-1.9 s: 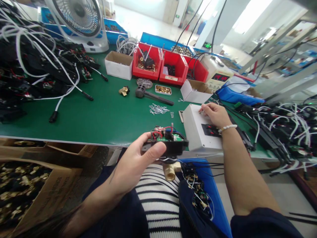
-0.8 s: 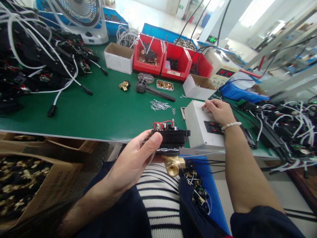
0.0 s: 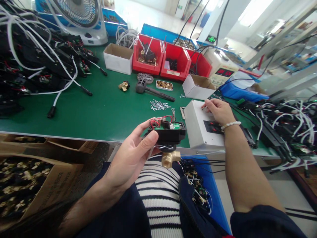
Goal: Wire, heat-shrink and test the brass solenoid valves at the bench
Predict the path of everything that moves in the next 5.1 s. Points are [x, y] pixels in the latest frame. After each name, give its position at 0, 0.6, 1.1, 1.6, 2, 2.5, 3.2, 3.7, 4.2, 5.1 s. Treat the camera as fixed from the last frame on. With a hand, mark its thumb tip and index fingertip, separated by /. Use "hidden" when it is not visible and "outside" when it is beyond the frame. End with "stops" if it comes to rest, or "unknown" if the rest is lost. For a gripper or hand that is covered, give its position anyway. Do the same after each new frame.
brass valve with black actuator housing: [167, 139] [164, 140] [161, 144] [143, 146] [141, 145] [141, 144] [139, 145] [139, 146] [140, 147] [162, 139]
left hand: [157, 129]/[163, 121] [148, 127]/[170, 137] [152, 129]/[168, 144] [144, 134]/[163, 137] [145, 135]/[161, 140] [144, 131]/[164, 141] [145, 137]/[164, 140] [144, 137]/[166, 142] [142, 135]/[166, 145] [150, 127]/[156, 118]
right hand: [204, 100]/[203, 108] [205, 95]/[203, 109] [204, 98]/[202, 108] [204, 96]/[203, 108] [203, 99]/[203, 107] [204, 103]/[203, 107] [203, 104]/[202, 107] [203, 104]/[202, 107] [201, 106]/[201, 106] unknown

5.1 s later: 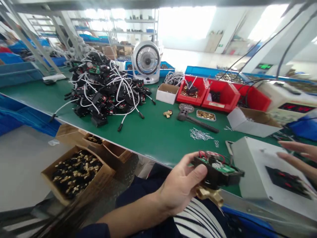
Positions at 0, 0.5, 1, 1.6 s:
brass valve with black actuator housing: [217, 177] [203, 167] [210, 171] [214, 176]
left hand: [209, 163]/[207, 153] [197, 160]/[200, 157] [204, 160]/[208, 158] [205, 162]/[210, 159]

